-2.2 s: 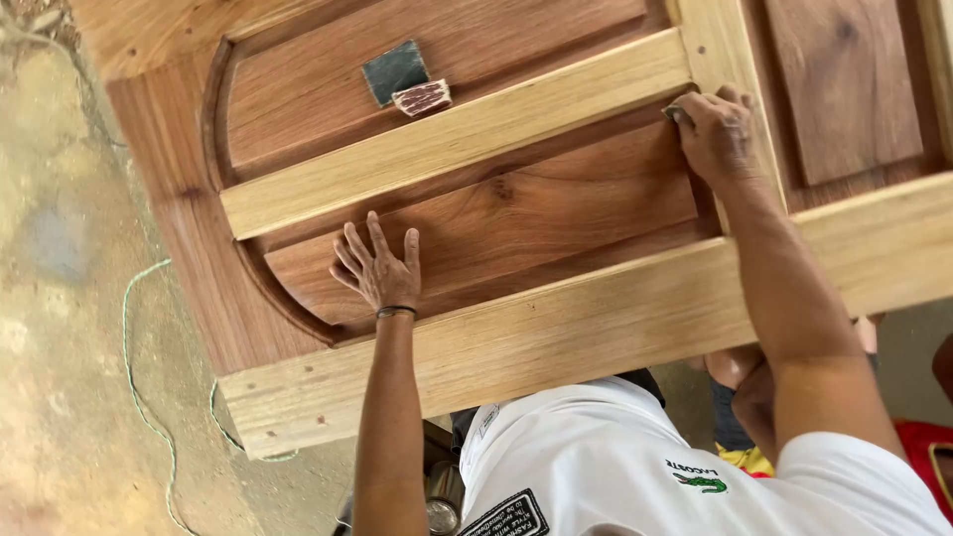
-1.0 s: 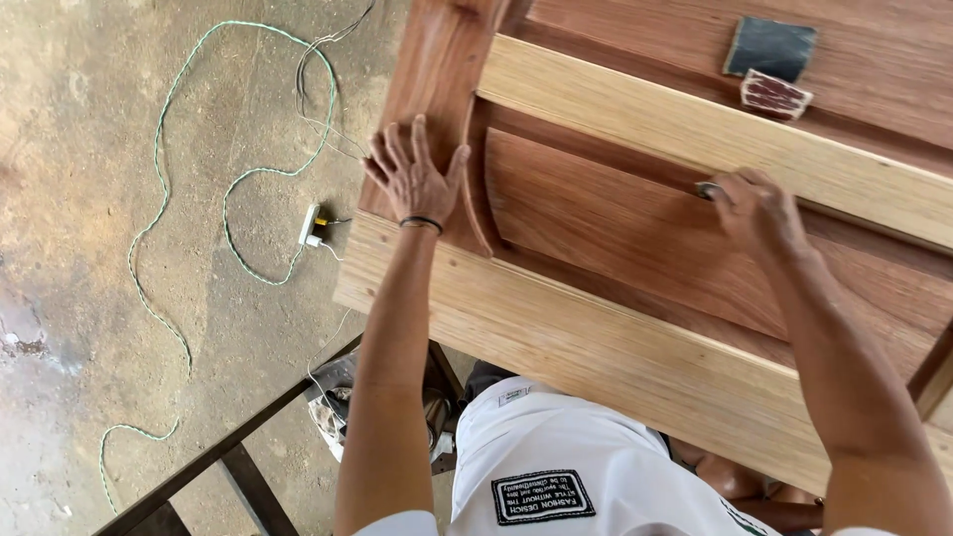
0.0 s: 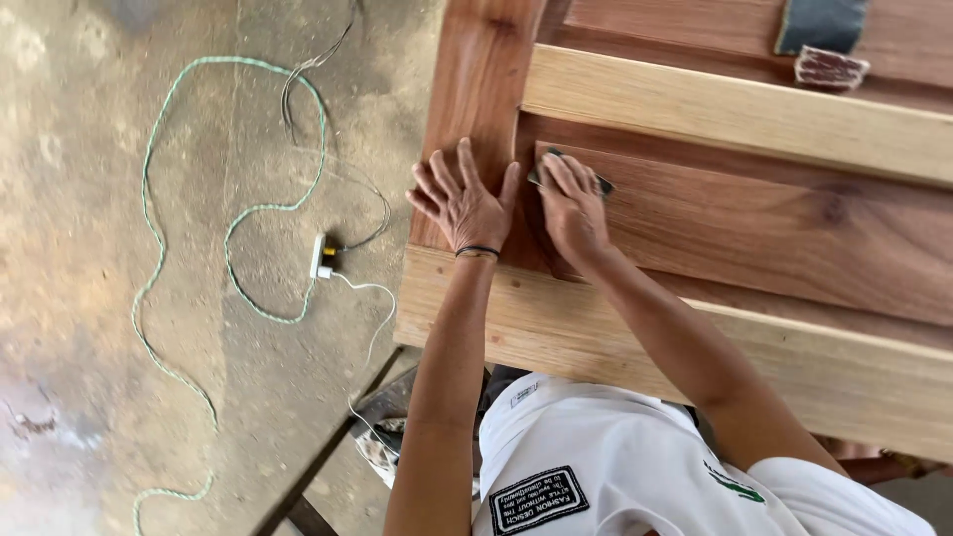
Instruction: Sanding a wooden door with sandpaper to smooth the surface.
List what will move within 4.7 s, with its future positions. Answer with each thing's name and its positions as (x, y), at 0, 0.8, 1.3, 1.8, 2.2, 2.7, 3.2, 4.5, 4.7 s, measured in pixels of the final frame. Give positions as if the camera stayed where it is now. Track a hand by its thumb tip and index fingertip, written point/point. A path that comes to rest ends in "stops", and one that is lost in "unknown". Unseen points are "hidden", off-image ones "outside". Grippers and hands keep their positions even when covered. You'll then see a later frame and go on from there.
dark folded sandpaper piece: (573, 173) (608, 173) (586, 171) (816, 234) (925, 249) (920, 250) (767, 220) (699, 212) (567, 172)
left hand: (518, 171)/(462, 142) (517, 171)/(465, 143) (523, 168)/(470, 140) (596, 189)/(542, 158) (598, 194)/(547, 165) (599, 195)/(549, 166) (596, 192)/(549, 163) (505, 182)/(441, 168) (496, 184)/(437, 170)
right hand: (549, 186)/(545, 166) (580, 185)/(573, 165) (563, 181)/(558, 160) (854, 239)/(851, 206) (905, 241)/(917, 213) (904, 237)/(919, 214) (753, 235)/(766, 199) (665, 220)/(651, 200) (559, 196)/(535, 177)

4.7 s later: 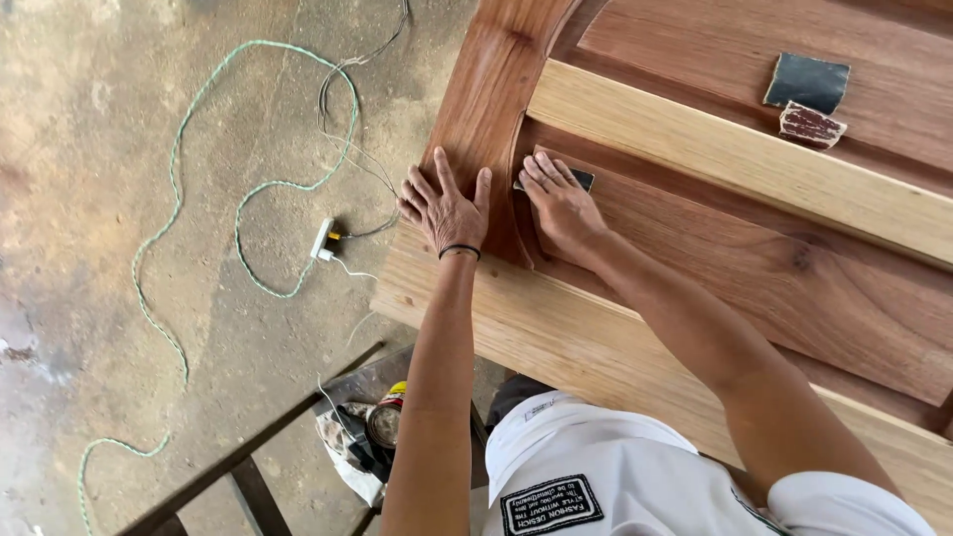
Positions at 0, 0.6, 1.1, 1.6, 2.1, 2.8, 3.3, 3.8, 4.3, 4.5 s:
dark folded sandpaper piece: (555, 179) (555, 200) (565, 208) (595, 233) (901, 339) (754, 287) (870, 318) (903, 330) (922, 371) (874, 357)
left hand: (487, 175)/(436, 154) (486, 175)/(435, 153) (570, 202)/(572, 189) (591, 255)/(611, 230) (891, 370)/(936, 357) (738, 317)/(772, 298) (856, 335)/(900, 333) (876, 348)/(924, 346) (896, 390)/(938, 389) (860, 380)/(900, 380)
right hand: (545, 200)/(526, 178) (542, 218)/(528, 201) (615, 234)/(618, 221) (882, 450)/(930, 456) (870, 440)/(933, 453) (876, 446)/(928, 456) (881, 451)/(935, 461) stops

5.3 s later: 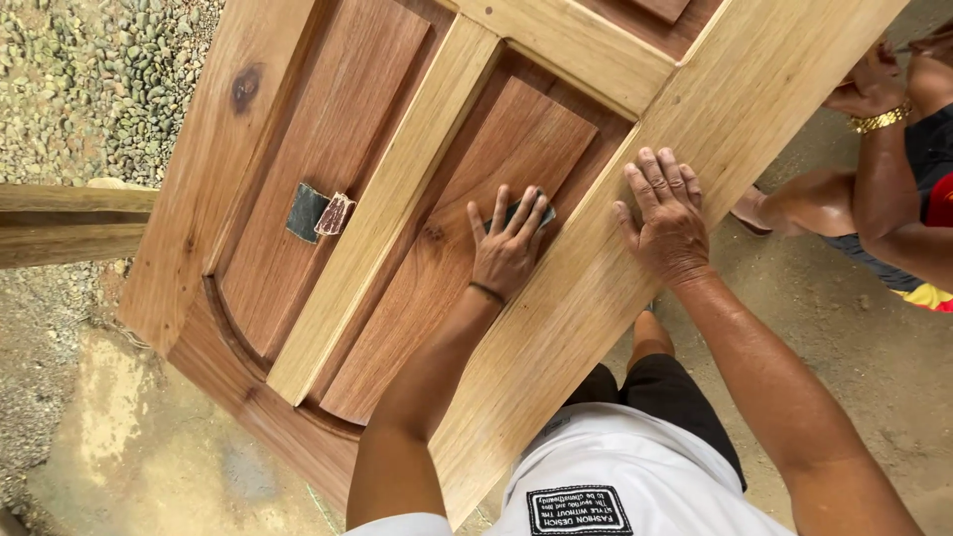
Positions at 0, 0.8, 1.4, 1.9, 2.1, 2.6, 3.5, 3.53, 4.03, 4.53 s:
dark folded sandpaper piece: (521, 217) (543, 189) (511, 249) (536, 216) (518, 238) (503, 264) (467, 308) (470, 303) (487, 276) (553, 168)
left hand: (545, 227)/(548, 194) (558, 211)/(564, 177) (530, 262)/(543, 235) (552, 231)/(561, 203) (536, 253)/(545, 228) (519, 283)/(527, 255) (483, 319)/(482, 294) (489, 313)/(487, 289) (503, 291)/(506, 267) (555, 198)/(568, 168)

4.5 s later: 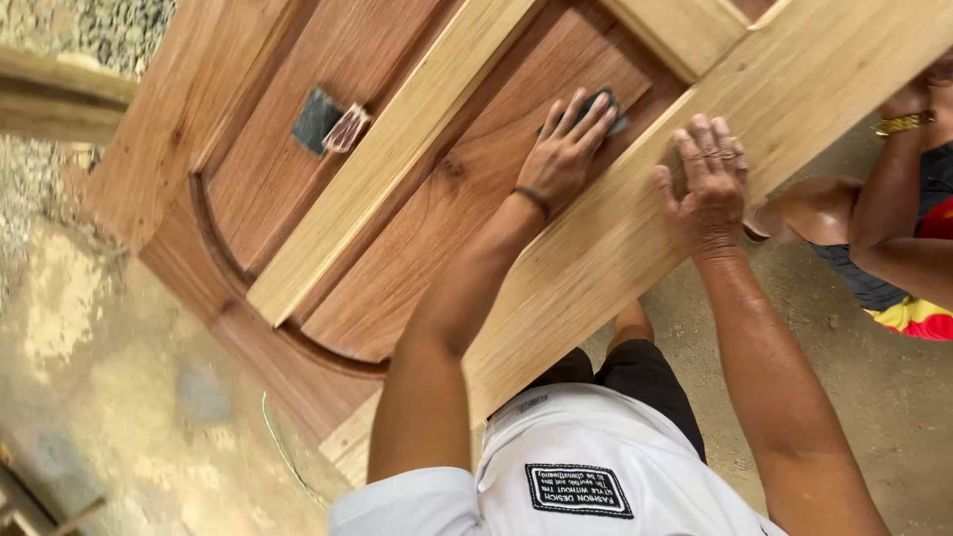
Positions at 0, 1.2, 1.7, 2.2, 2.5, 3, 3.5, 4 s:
dark folded sandpaper piece: (593, 115) (425, 281) (342, 351) (343, 335) (440, 222) (379, 278) (358, 271) (369, 277)
left hand: (587, 148)/(608, 116) (435, 295)/(440, 274) (350, 364)/(350, 340) (348, 354)/(348, 332) (446, 240)/(459, 214) (385, 304)/(386, 274) (366, 297)/(365, 268) (381, 292)/(380, 271)

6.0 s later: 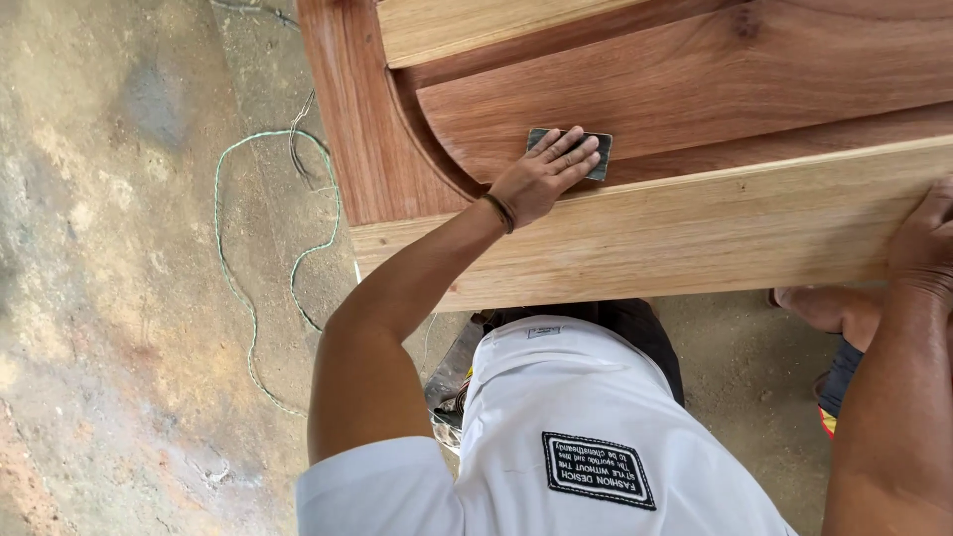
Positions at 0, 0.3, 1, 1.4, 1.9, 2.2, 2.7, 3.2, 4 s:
dark folded sandpaper piece: (570, 153) (494, 176) outside (553, 151) (890, 46) (771, 57) (723, 34) (811, 16) (735, 48)
left hand: (552, 172)/(590, 157) (490, 189)/(522, 177) (933, 106)/outside (543, 168)/(583, 153) (849, 75)/(918, 60) (717, 81)/(801, 59) (696, 70)/(747, 36) (754, 41)/(837, 15) (696, 71)/(753, 47)

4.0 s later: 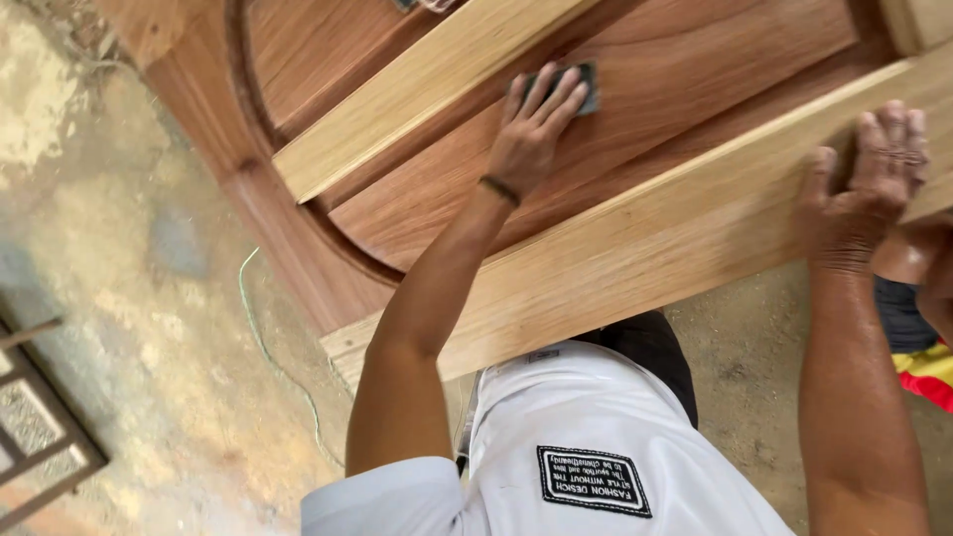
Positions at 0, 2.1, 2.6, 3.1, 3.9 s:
dark folded sandpaper piece: (563, 89) (428, 253) (424, 258) (434, 266) (458, 255)
left hand: (541, 117)/(576, 86) (426, 262)/(422, 254) (436, 263)/(420, 256) (440, 264)/(431, 261) (455, 252)/(450, 254)

